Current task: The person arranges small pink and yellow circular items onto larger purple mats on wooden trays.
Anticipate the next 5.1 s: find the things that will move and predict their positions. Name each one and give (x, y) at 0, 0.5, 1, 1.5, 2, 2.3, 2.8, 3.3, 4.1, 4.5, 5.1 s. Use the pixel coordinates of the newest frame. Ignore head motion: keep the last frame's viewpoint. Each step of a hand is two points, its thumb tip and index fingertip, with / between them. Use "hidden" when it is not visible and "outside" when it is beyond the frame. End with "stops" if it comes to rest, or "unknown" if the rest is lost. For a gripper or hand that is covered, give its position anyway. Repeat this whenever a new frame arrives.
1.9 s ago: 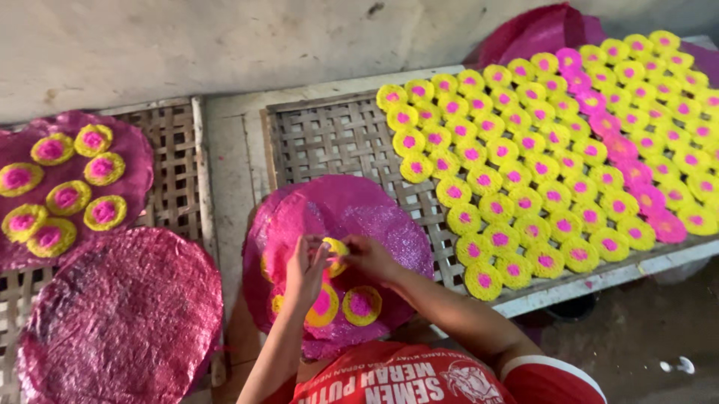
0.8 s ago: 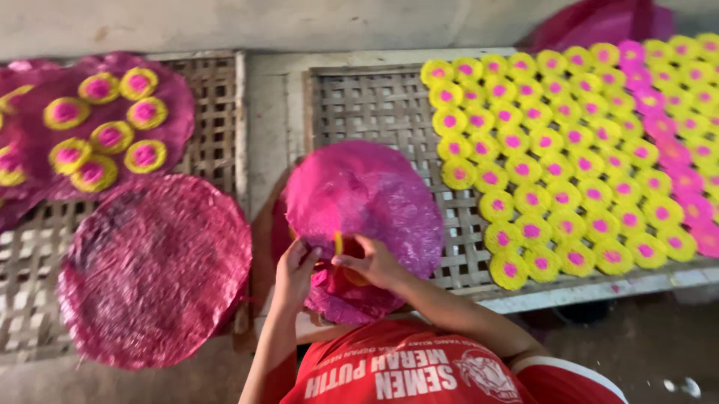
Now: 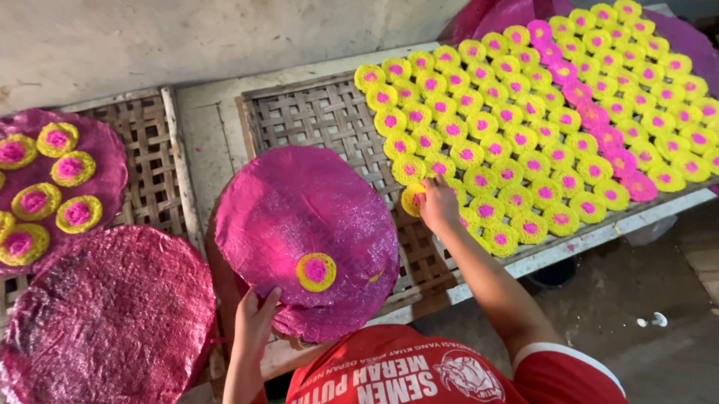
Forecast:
round purple plastic mat: (306, 233) (314, 216) (251, 252) (122, 332) (120, 307) stops
yellow cracker with pink center: (316, 272) (354, 244) (420, 225) (426, 220) stops
yellow cracker with pink center: hidden hidden (345, 219) (349, 217) (382, 191) (421, 250) (433, 251) (439, 232) stops
yellow cracker with pink center: hidden hidden hidden (309, 202) (309, 202) (309, 202) (305, 200) (373, 154) (357, 81) stops
yellow cracker with pink center: hidden hidden hidden (275, 208) (275, 208) (275, 208) (275, 208) (275, 208) (275, 208) (287, 192) (328, 91)
yellow cracker with pink center: hidden (264, 250) (264, 250) (264, 250) (264, 250) (264, 250) (264, 250) (264, 250) hidden hidden (270, 235)
left hand: (276, 290)/(278, 281) (320, 267)/(326, 255) (175, 297)/(177, 292) (100, 361)/(75, 363) (265, 230)/(262, 217) (293, 207)/(282, 191) (300, 198)/(287, 185) (336, 191)/(318, 171) (291, 209)/(274, 211) (284, 199)/(268, 192) (271, 247)/(256, 242)
right hand: (422, 196)/(424, 183) (353, 257)/(350, 253) (423, 227)/(430, 213) (347, 245)/(353, 222) (398, 186)/(400, 185) (431, 244)/(432, 238) (438, 251)/(448, 229) (375, 156)/(375, 154) (340, 114)/(336, 103) (295, 213)/(297, 198) (335, 94)/(336, 84)

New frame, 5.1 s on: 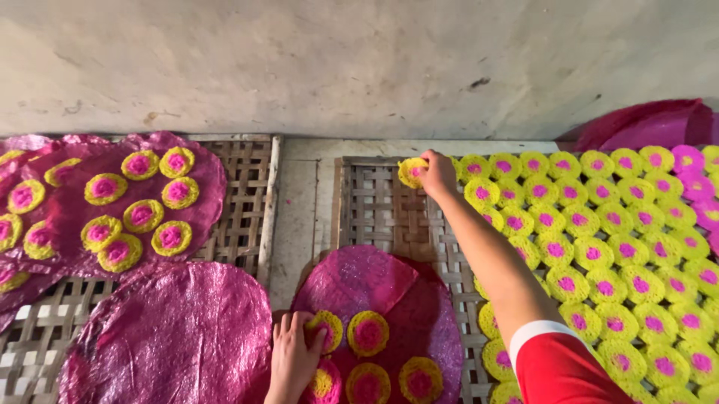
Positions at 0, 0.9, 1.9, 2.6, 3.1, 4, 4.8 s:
round purple plastic mat: (373, 334) (373, 334) (373, 334) (373, 334) (373, 334) (373, 334) (389, 304)
yellow cracker with pink center: (324, 331) (373, 227) (384, 158) stops
yellow cracker with pink center: (367, 333) (367, 333) (354, 313) (372, 171) (358, 159) stops
pink cracker with yellow center: (321, 383) (321, 383) (317, 372) (348, 282) (333, 271) (468, 200) (450, 180)
yellow cracker with pink center: (367, 385) (367, 385) (367, 385) (367, 385) (367, 385) (367, 385) (393, 324)
left hand: (321, 329)/(307, 319) (322, 325)/(322, 304) (317, 372)/(317, 352) (348, 283)/(343, 275) (337, 276)/(331, 268) (359, 341)/(354, 306) (398, 316)/(384, 308)
right hand: (418, 169)/(422, 160) (380, 228)/(378, 216) (358, 333)/(349, 315) (374, 168)/(373, 157) (347, 197)/(352, 199) (466, 196)/(471, 185) (401, 349)/(395, 321)

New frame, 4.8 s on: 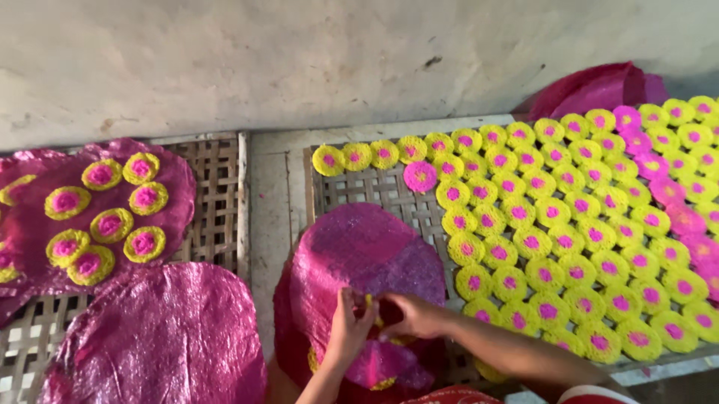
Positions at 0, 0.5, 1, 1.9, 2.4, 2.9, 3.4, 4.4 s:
round purple plastic mat: (366, 290) (364, 284) (369, 287) (320, 273) (190, 313) (167, 322) stops
yellow cracker with pink center: (371, 307) (420, 203) (395, 175) (385, 163) stops
yellow cracker with pink center: (401, 317) (401, 317) (401, 317) (359, 295) (375, 167) (361, 169) stops
yellow cracker with pink center: hidden hidden hidden hidden (360, 240) (360, 240) (354, 233) (326, 167)
left hand: (376, 300)/(361, 294) (347, 325)/(341, 289) (321, 324)/(285, 295) (310, 331)/(324, 305) (137, 358)/(96, 339) (213, 286)/(199, 270) (322, 248)/(304, 237) (325, 235)/(319, 228)
right hand: (379, 331)/(373, 305) (417, 211)/(421, 202) (400, 172)/(406, 158) (365, 298)/(364, 296) (375, 161)/(377, 152) (364, 173)/(364, 155) (374, 247)/(362, 233) (334, 180)/(338, 167)

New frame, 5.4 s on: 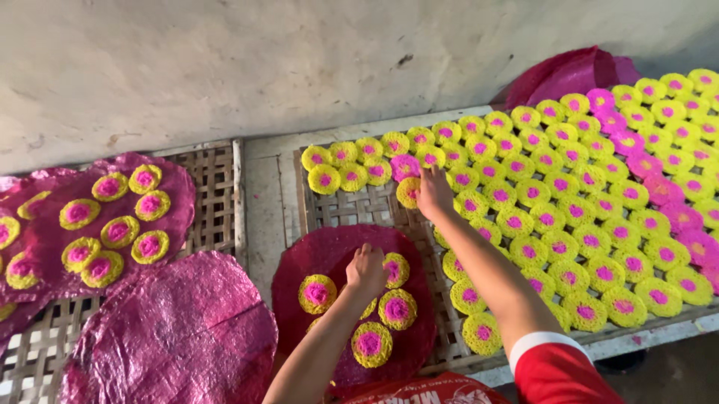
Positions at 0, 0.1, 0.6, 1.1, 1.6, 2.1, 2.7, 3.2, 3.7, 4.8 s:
round dark magenta plastic mat: (354, 309) (354, 309) (354, 309) (331, 288) (324, 261) stops
yellow cracker with pink center: (393, 270) (393, 273) (425, 227) (408, 216) (418, 210) stops
yellow cracker with pink center: (398, 309) (398, 309) (398, 309) (398, 309) (361, 252) (411, 214) (433, 239) (426, 236) stops
yellow cracker with pink center: (366, 305) (366, 305) (366, 305) (366, 305) (326, 253) (329, 255) (367, 257) (427, 275) (439, 266) (430, 275)
yellow cracker with pink center: (372, 343) (372, 343) (372, 343) (372, 343) (372, 343) (372, 343) (372, 343) (353, 286) (354, 282) (426, 302)
yellow cracker with pink center: (317, 329) (317, 329) (317, 329) (317, 329) (317, 329) (317, 329) (317, 329) (317, 329) (317, 329) (302, 295)
left hand: (388, 270)/(379, 255) (391, 272)/(381, 258) (327, 250)/(308, 232) (291, 237)/(279, 230) (331, 257)/(316, 232) (331, 255)/(322, 243) (372, 258)/(364, 249) (358, 291)/(348, 263) (354, 279)/(344, 265) (300, 300)/(286, 292)
right hand: (418, 188)/(422, 168) (415, 198)/(419, 190) (422, 225)/(425, 214) (412, 211)/(418, 190) (365, 268)/(366, 255) (429, 203)/(423, 203) (441, 240)/(447, 225) (431, 275)/(435, 263) (444, 262)/(448, 244) (411, 306)/(416, 286)

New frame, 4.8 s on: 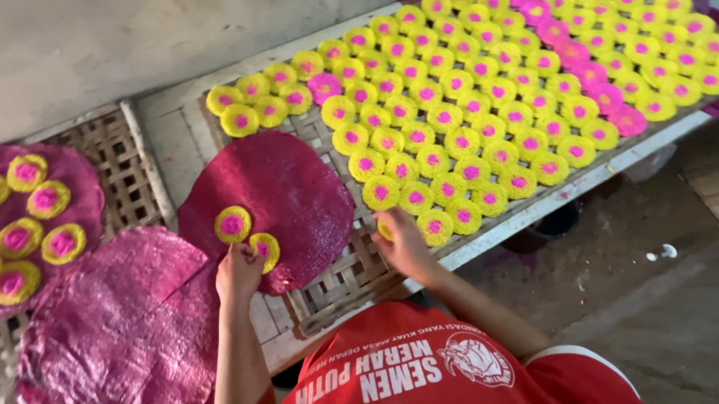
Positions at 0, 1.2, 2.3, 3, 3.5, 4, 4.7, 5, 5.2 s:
round dark magenta plastic mat: (267, 211) (267, 211) (239, 246) (115, 336) (111, 341) (135, 326) stops
yellow cracker with pink center: (388, 227) (408, 233) (408, 233) (408, 233) (408, 233) (408, 233) hidden hidden hidden
yellow cracker with pink center: (263, 251) (422, 269) stops
yellow cracker with pink center: (233, 224) (255, 228) (330, 142) (303, 140) (317, 158) stops
left hand: (265, 256)/(249, 253) (235, 231)/(217, 218) (200, 284)/(189, 273) (79, 395)/outside outside outside outside outside outside
right hand: (374, 234)/(375, 214) (356, 229)/(354, 211) (341, 144)/(338, 138) (333, 148)/(332, 128) (413, 202)/(415, 188) (412, 273)/(410, 261) (318, 396)/(307, 399) outside outside

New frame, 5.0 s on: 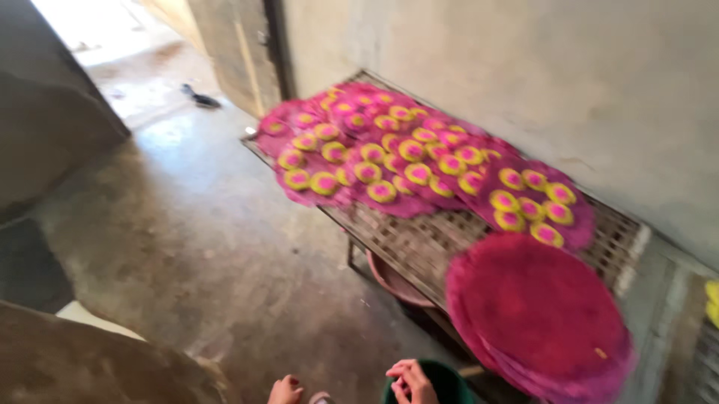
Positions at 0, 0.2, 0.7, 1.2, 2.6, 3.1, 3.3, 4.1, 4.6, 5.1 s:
round pink plastic mat: hidden (378, 189) (378, 189) (378, 189) (388, 196) (377, 192) (377, 187) (563, 328) (591, 350) (591, 350)
pink cracker with yellow center: hidden hidden hidden hidden (416, 171) (416, 171) (416, 171) (416, 171) (416, 171) (574, 328)
left hand: (306, 375)/(297, 366) (254, 347)/(245, 341) (299, 222)/(297, 212) (334, 174)/(334, 162) (350, 161)/(347, 160) (353, 160)/(353, 158) (358, 149)/(363, 148) (519, 256)/(523, 245) (578, 314)/(595, 308) (640, 381)/(640, 364)
right hand: (396, 378)/(391, 370) (364, 353)/(359, 346) (367, 215)/(367, 213) (387, 171)/(388, 173) (421, 228)/(433, 231) (410, 219)/(421, 221) (406, 216)/(419, 220) outside outside outside

